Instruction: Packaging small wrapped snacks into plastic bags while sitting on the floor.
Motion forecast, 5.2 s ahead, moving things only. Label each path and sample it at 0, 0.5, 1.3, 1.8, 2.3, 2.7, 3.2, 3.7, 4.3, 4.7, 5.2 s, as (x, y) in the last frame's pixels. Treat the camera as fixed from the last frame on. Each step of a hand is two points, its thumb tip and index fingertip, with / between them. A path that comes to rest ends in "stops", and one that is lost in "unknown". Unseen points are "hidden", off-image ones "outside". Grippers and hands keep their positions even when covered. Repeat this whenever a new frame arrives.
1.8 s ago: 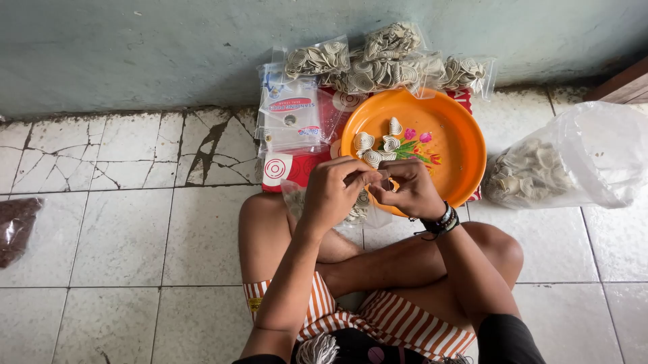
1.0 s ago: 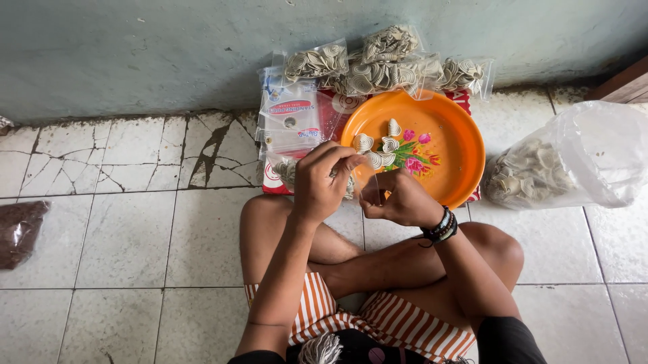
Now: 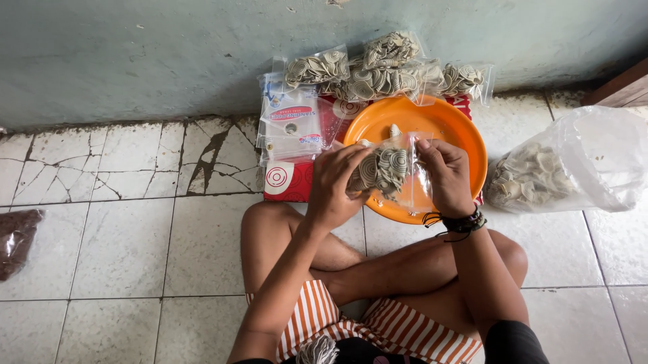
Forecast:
filled clear snack pouch: (385, 170) (345, 44) (337, 55) stops
clear zip pouch: hidden hidden (317, 129) (315, 141) (322, 151) (338, 144) (347, 155) (350, 151) (367, 158) (385, 155) (384, 153)
left hand: (375, 187)/(371, 146) (327, 63)/(331, 25) (326, 123)/(324, 105) (334, 153)/(337, 142) (341, 166)/(339, 162) (368, 179)/(363, 177) (371, 191)/(391, 129) (372, 177)/(406, 145) (388, 177)/(403, 158) (369, 162)/(364, 120) (378, 176)/(381, 129)
right hand: (425, 141)/(420, 161) (434, 135)/(427, 123) (420, 135)/(418, 125) (409, 143)/(405, 134) (381, 159)/(389, 131) (381, 163)/(389, 134) (382, 162)/(377, 159) (380, 171)/(381, 155) (384, 183)/(386, 168) (394, 184)/(389, 164) (390, 179)/(386, 160)

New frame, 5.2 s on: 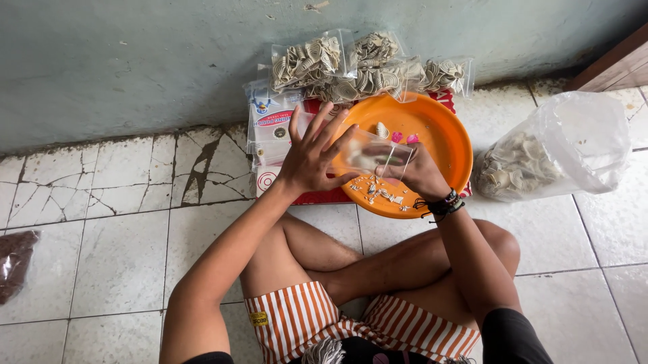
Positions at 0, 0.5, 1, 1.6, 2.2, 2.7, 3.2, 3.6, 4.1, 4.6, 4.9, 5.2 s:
clear zip pouch: (364, 150) (352, 149) (351, 151) (350, 154) (356, 139) (354, 135) (357, 137) (356, 143) (357, 144) (364, 139) (374, 133) (380, 129)
left hand: (361, 173)/(359, 126) (346, 175)/(330, 128) (343, 178)/(326, 134) (350, 181)/(333, 138) (310, 148)/(304, 132) (311, 132)/(299, 123) (314, 133)/(304, 127) (315, 138)/(306, 135) (313, 138)/(306, 138) (316, 138)/(311, 137) (316, 138)/(315, 132) (315, 142)/(316, 126)
right hand: (370, 175)/(367, 157) (428, 122)/(432, 113) (414, 150)/(409, 131) (367, 162)/(367, 153) (372, 163)/(379, 138) (373, 163)/(379, 136) (372, 165)/(378, 136) (367, 171)/(375, 136) (367, 170)/(373, 136) (381, 160)/(386, 134) (396, 144)/(397, 123) (412, 138)/(404, 123)

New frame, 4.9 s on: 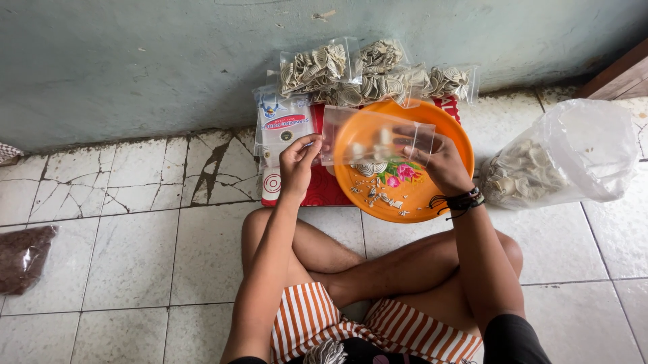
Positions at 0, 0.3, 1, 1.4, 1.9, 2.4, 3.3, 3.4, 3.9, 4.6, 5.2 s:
clear zip pouch: (377, 139) (382, 134) (383, 137) (381, 140) (381, 143) (378, 145) (374, 150) (372, 150) (376, 145) (351, 154) (351, 160)
left hand: (319, 142)/(319, 137) (318, 146)/(320, 130) (319, 151)/(321, 134) (318, 151)/(321, 133) (320, 151)/(320, 138) (326, 150)/(328, 143) (319, 148)/(327, 143) (318, 149)/(327, 140) (332, 162)/(322, 127) (337, 166)/(325, 134) (336, 176)/(323, 138)
right hand: (397, 150)/(399, 129) (413, 144)/(406, 129) (419, 147)/(407, 132) (416, 154)/(406, 135) (413, 158)/(405, 136) (405, 164)/(400, 138) (391, 171)/(396, 141) (391, 171)/(394, 141) (392, 168)/(400, 136) (379, 160)/(378, 146) (389, 174)/(377, 156)

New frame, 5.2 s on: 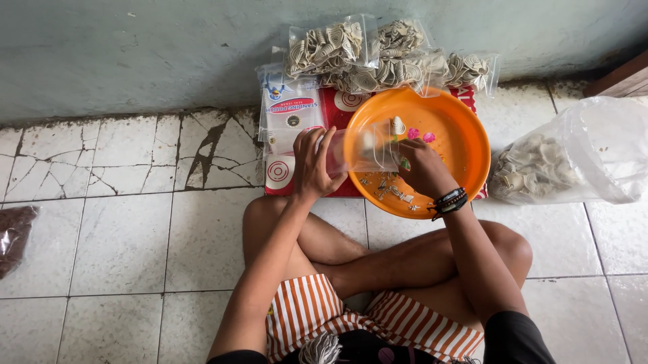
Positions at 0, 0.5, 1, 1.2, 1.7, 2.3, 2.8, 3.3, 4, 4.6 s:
striped spiral cracker: (392, 150) (408, 126) (378, 135) (332, 150) (329, 156) (329, 153) (328, 150) (328, 150) (330, 152) hidden
striped spiral cracker: hidden (386, 165) (386, 165) (386, 165) (389, 163) (404, 124) (329, 155) (328, 157) (331, 157) hidden
striped spiral cracker: (374, 162) (374, 162) (374, 162) (374, 162) (374, 162) (374, 162) (374, 162) (390, 176) (394, 142) (336, 151)
right hand: (401, 166)/(390, 147) (412, 131)/(415, 120) (389, 144)/(394, 117) (414, 134)/(417, 118) (389, 168)/(395, 159) (409, 129)/(420, 118) (390, 161)/(388, 145) (384, 181)/(383, 172) (395, 148)/(404, 124) (423, 129)/(433, 109)

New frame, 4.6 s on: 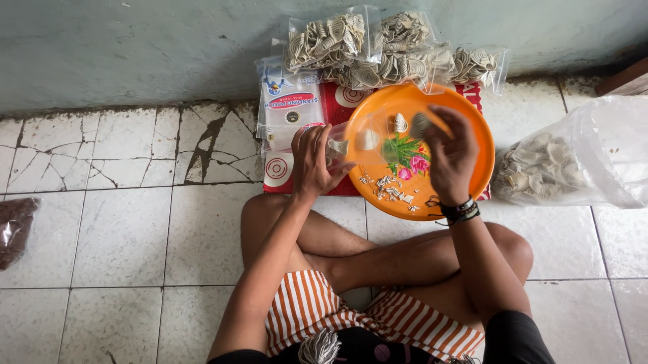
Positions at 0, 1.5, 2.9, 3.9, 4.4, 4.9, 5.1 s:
cracker crumbs: (392, 190) (393, 194) (373, 184) (384, 178) (387, 177) (378, 180) (379, 179)
right hand: (428, 128)/(439, 106) (390, 194)/(392, 192) (369, 186)/(371, 187) (387, 176)/(386, 182) (380, 184)/(384, 172) (381, 181)/(380, 182) (383, 182)/(382, 180)

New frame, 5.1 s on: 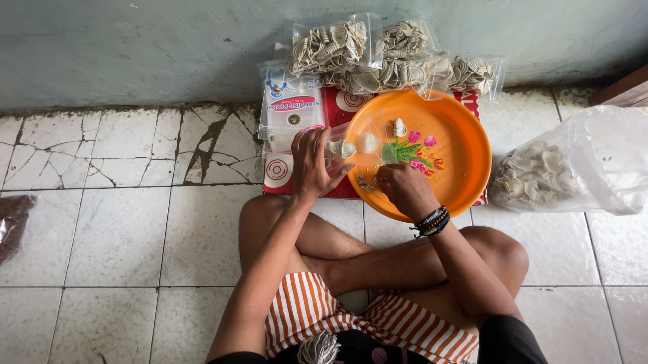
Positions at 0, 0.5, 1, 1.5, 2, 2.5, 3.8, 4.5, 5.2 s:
cracker crumbs: (379, 182) hidden hidden hidden (408, 156) (397, 150) (355, 160) stops
right hand: (382, 186)/(381, 183) (380, 185)/(381, 188) (381, 189)/(382, 187) (386, 187)/(386, 184) (411, 158)/(411, 151) (397, 149)/(400, 144) (392, 181)/(398, 168) (368, 190)/(363, 186) (372, 192)/(369, 191)

